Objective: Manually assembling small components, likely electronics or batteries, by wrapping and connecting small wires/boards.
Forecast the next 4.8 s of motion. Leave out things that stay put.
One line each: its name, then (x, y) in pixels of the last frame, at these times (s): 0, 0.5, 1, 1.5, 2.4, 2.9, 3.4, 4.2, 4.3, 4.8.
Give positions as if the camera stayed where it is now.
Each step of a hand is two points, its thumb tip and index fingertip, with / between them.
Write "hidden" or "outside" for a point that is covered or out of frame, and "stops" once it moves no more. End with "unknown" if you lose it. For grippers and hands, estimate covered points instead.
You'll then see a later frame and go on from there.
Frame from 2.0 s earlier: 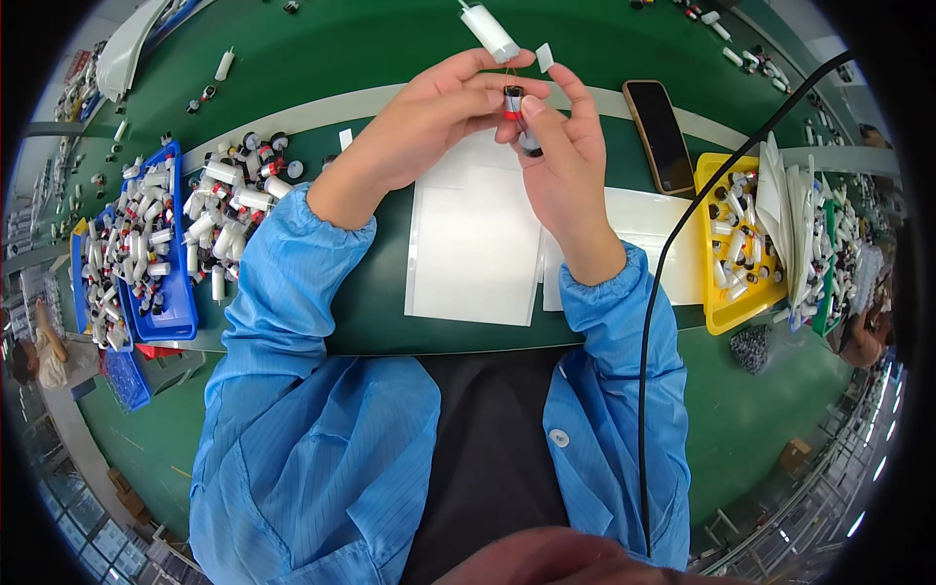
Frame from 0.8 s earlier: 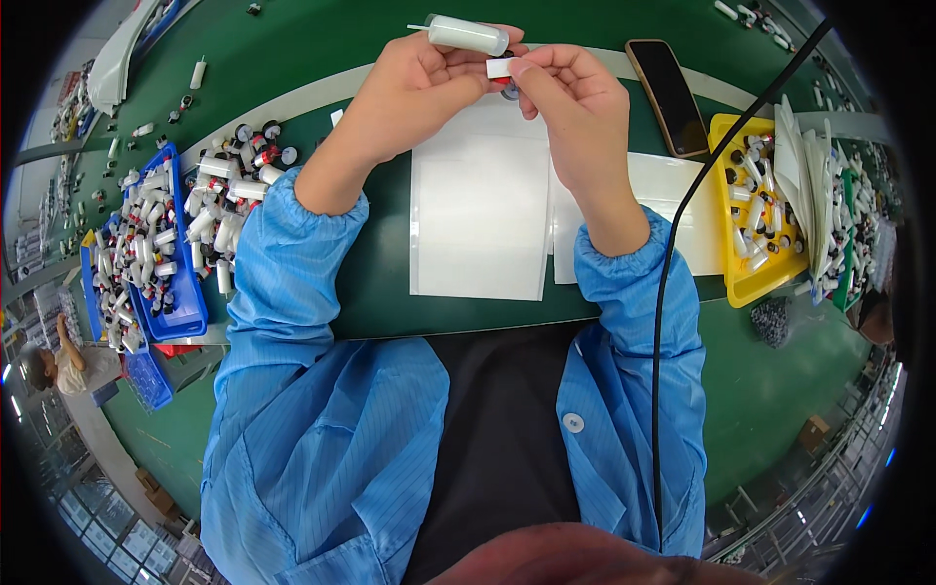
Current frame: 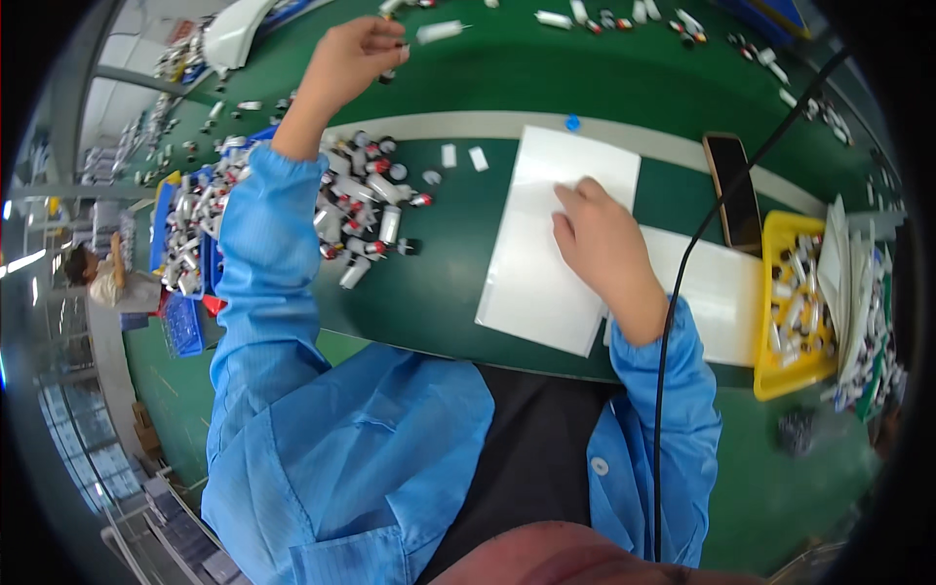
white battery assembly with wired parts: (430, 34) (384, 78) hidden hidden hidden hidden hidden hidden hidden hidden
white battery assembly with wired parts: hidden (389, 5) (432, 41) (572, 97) (598, 113) (591, 139) (482, 55) (394, 39) stops
white battery assembly with wired parts: hidden hidden hidden hidden hidden hidden hidden outside outside (475, 89)
small white adhesive pad: hidden hidden (587, 127) (612, 114) (602, 149) hidden hidden hidden hidden hidden
left hand: (399, 60)/(400, 40) (389, 12)/(374, 6) outside (554, 68)/(598, 97) (589, 145)/(617, 111) (613, 163)/(624, 124) (443, 76)/(436, 49) outside outside (467, 39)/(500, 69)
right hand: (564, 213)/(565, 201) (563, 219)/(568, 210) (557, 196)/(594, 149) (578, 170)/(621, 131) (620, 158)/(620, 146) (633, 158)/(634, 146) (575, 184)/(579, 174) (577, 232)/(582, 216) (577, 230)/(583, 215) (577, 216)/(590, 186)

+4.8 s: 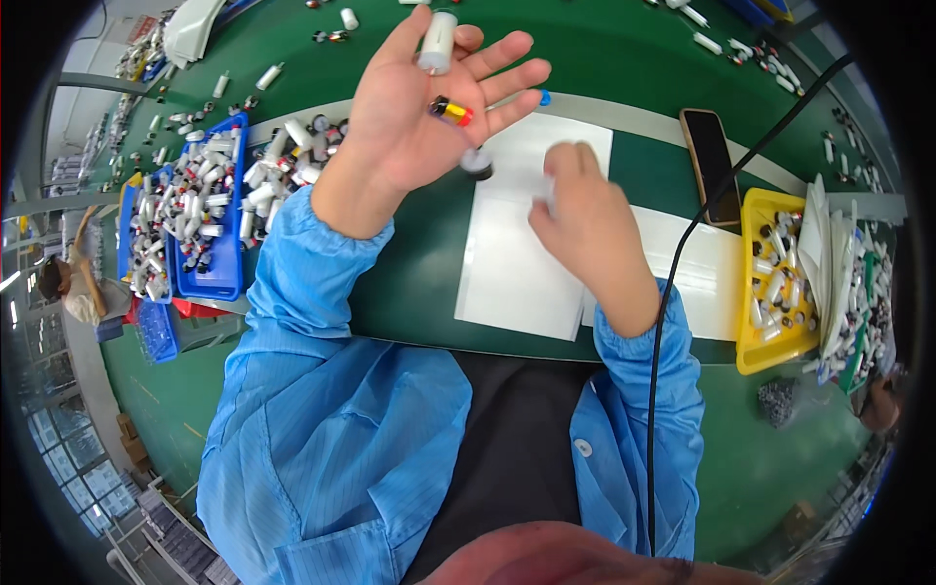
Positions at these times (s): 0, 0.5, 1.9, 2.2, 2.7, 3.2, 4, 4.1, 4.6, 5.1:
white battery assembly with wired parts: (437, 61) (551, 87) (550, 93) (555, 103) (551, 114) (478, 29) hidden hidden hidden hidden
white battery assembly with wired parts: hidden hidden hidden hidden hidden hidden hidden hidden (492, 88) (546, 87)
small white adhesive pad: (544, 190) (593, 110) (595, 135) (577, 144) (578, 142) hidden hidden hidden hidden hidden
small white adhesive pad: hidden hidden hidden hidden hidden hidden hidden hidden (558, 202) (592, 101)
left hand: (430, 10)/(465, 40) (532, 65)/(587, 92) (571, 131)/(594, 105) (575, 140)/(597, 111) (568, 149)/(594, 112) (441, 58)/(436, 24) outside outside (473, 41)/(512, 62) (533, 75)/(574, 91)
right hand: (549, 193)/(562, 162) (561, 152)/(599, 118) (618, 142)/(609, 132) (604, 146)/(593, 138) (588, 147)/(590, 125) (565, 180)/(567, 166) (530, 217)/(528, 197) (540, 209)/(539, 189) (559, 209)/(569, 184) (561, 155)/(595, 113)

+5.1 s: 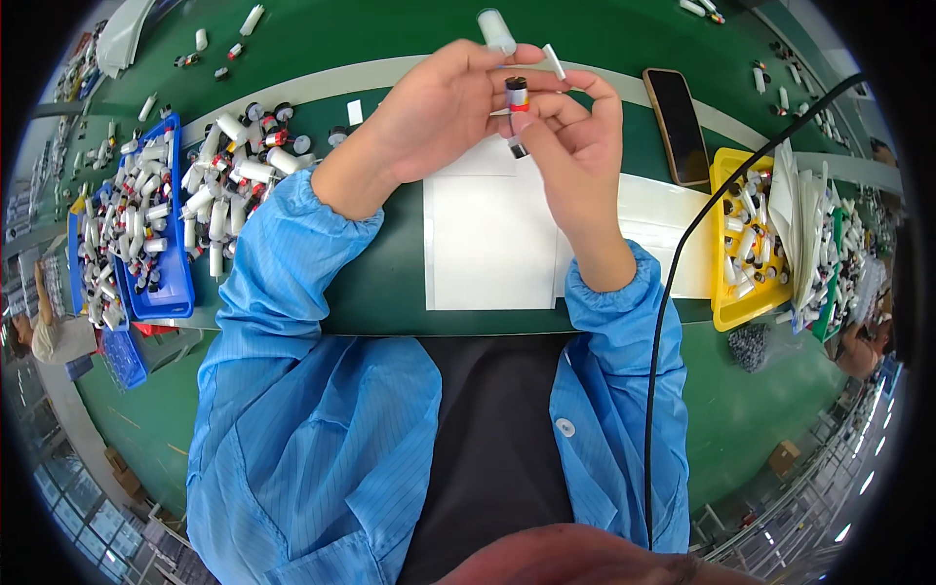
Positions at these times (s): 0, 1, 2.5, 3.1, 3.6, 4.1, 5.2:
white battery assembly with wired parts: (503, 48) (482, 36) (480, 72) (500, 86) (497, 61) (343, 10) (343, 10)
white battery assembly with wired parts: hidden hidden hidden hidden hidden outside (470, 19)
small white adhesive pad: (554, 61) (588, 54) (534, 78) (548, 87) hidden hidden hidden
left hand: (489, 35)/(534, 51) (508, 93)/(515, 47) (513, 79)/(532, 55) (533, 93)/(547, 64) (455, 44)/(455, 9) outside outside
right hand: (522, 120)/(558, 74) (556, 104)/(595, 65) (530, 109)/(546, 100) (543, 107)/(546, 106) (560, 102)/(559, 102) (523, 132)/(522, 129) (532, 177)/(541, 158)

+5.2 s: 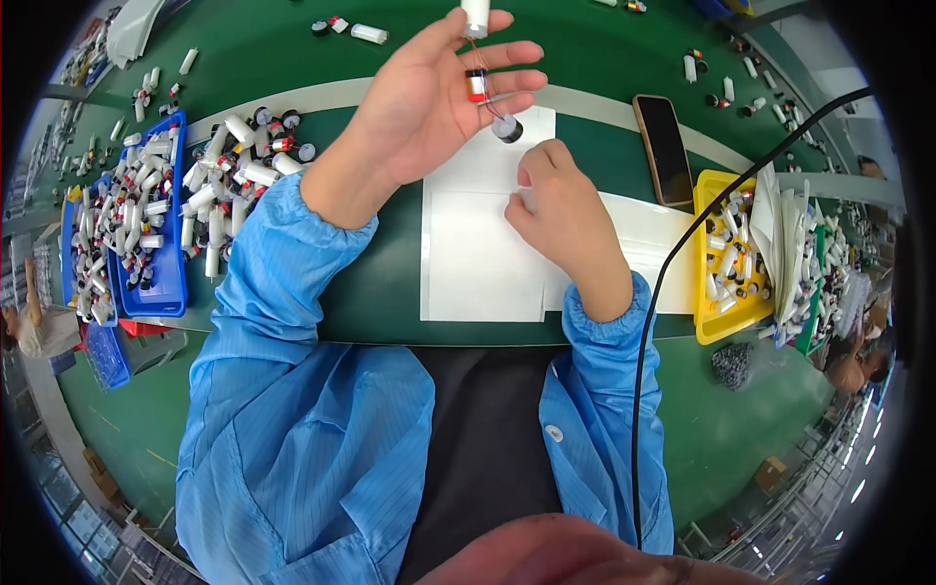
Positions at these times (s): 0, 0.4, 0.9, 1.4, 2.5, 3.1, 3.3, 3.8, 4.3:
white battery assembly with wired parts: (475, 44) (468, 91) (476, 92) (545, 83) (548, 95) (546, 95) (554, 120) (327, 11) (313, 33)
small white adhesive pad: (524, 197) (522, 180) (520, 180) (564, 70) (543, 122) (546, 122) (543, 137) hidden hidden
left hand: (455, 15)/(508, 27) (458, 15)/(511, 28) (459, 19)/(513, 32) (484, 48)/(547, 56) (532, 119)/(554, 74) (528, 119)/(548, 80) (545, 135)/(562, 86) (347, 31)/(337, 11) outside
right hand: (523, 195)/(533, 177) (523, 188)/(528, 168) (523, 185)/(532, 153) (515, 142)/(568, 90) (566, 128)/(555, 120) (557, 126)/(568, 110) (563, 132)/(547, 107) (531, 191)/(529, 166) (529, 187)/(530, 165)

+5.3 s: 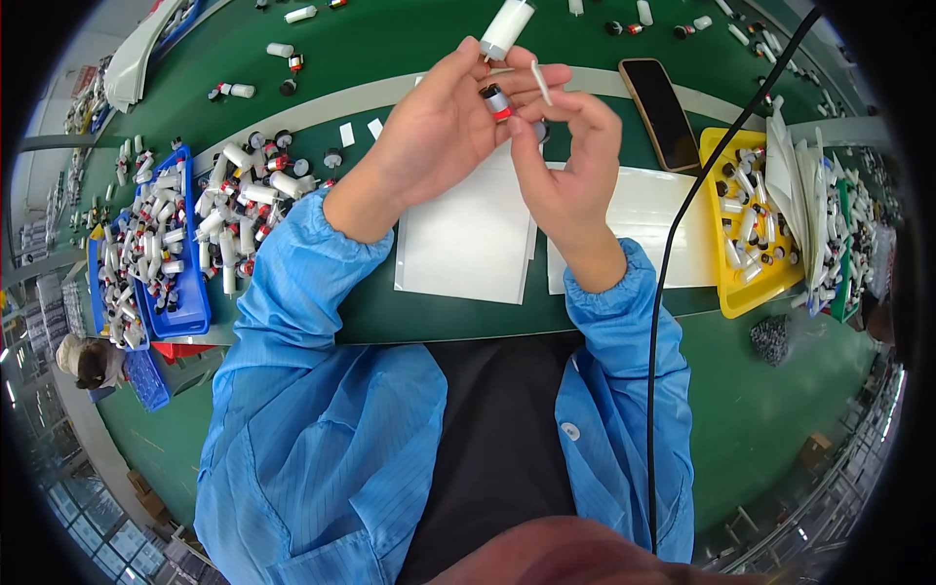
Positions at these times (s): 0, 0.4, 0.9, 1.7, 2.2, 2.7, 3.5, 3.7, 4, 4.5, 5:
white battery assembly with wired parts: (500, 44) (471, 51) (488, 69) (498, 82) (488, 101) (498, 139) hidden hidden hidden hidden hidden
white battery assembly with wired parts: hidden hidden hidden hidden hidden hidden (247, 47) (234, 29) (251, 17) (411, 41) (482, 34)
small white adhesive pad: (541, 82) (569, 85) (525, 115) (520, 113) (539, 111) hidden hidden hidden hidden hidden hidden
left hand: (470, 45)/(532, 54) (510, 95)/(522, 49) (503, 110)/(524, 68) (513, 122)/(532, 78) (514, 115)/(538, 82) (518, 147)/(546, 100) (247, 54)/(242, 45) (237, 32)/(229, 31) outside (373, 12)/(427, 22) (506, 91)/(518, 43)
right hand: (515, 130)/(551, 98) (526, 121)/(576, 94) (537, 124)/(539, 111) (535, 116)/(535, 107) (535, 121)/(543, 103) (559, 124)/(533, 75) (539, 177)/(531, 155) (537, 174)/(530, 153) (536, 176)/(534, 161) (508, 136)/(534, 102) (518, 111)/(555, 78)

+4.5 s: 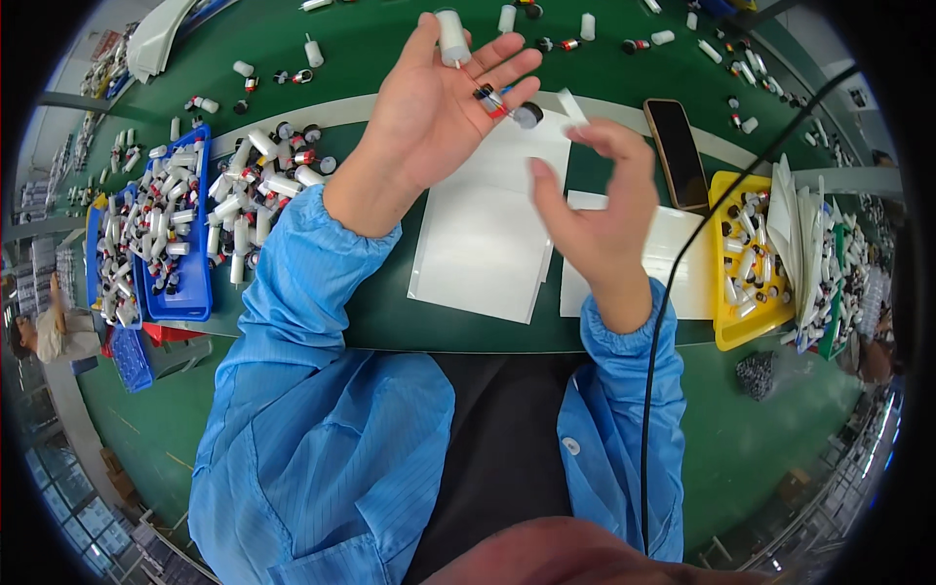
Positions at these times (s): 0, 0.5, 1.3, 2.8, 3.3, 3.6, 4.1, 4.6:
white battery assembly with wired parts: (459, 56) (538, 62) (551, 95) hidden (292, 73) stops
white battery assembly with wired parts: hidden hidden hidden hidden (326, 9) outside (451, 69) (467, 78)
small white adhesive pad: (572, 107) (584, 97) (561, 128) hidden hidden hidden hidden hidden
left hand: (431, 21)/(485, 41) (549, 120)/(563, 75) (550, 122)/(574, 86) (339, 47)/(349, 25) (319, 15)/(318, 2) outside outside (433, 27)/(475, 35)
right hand: (545, 163)/(577, 135) (554, 140)/(595, 114) (584, 136)/(578, 121) (489, 239)/(476, 205) (470, 214)/(460, 196) (470, 225)/(460, 198) (470, 215)/(470, 205) (493, 160)/(541, 115)

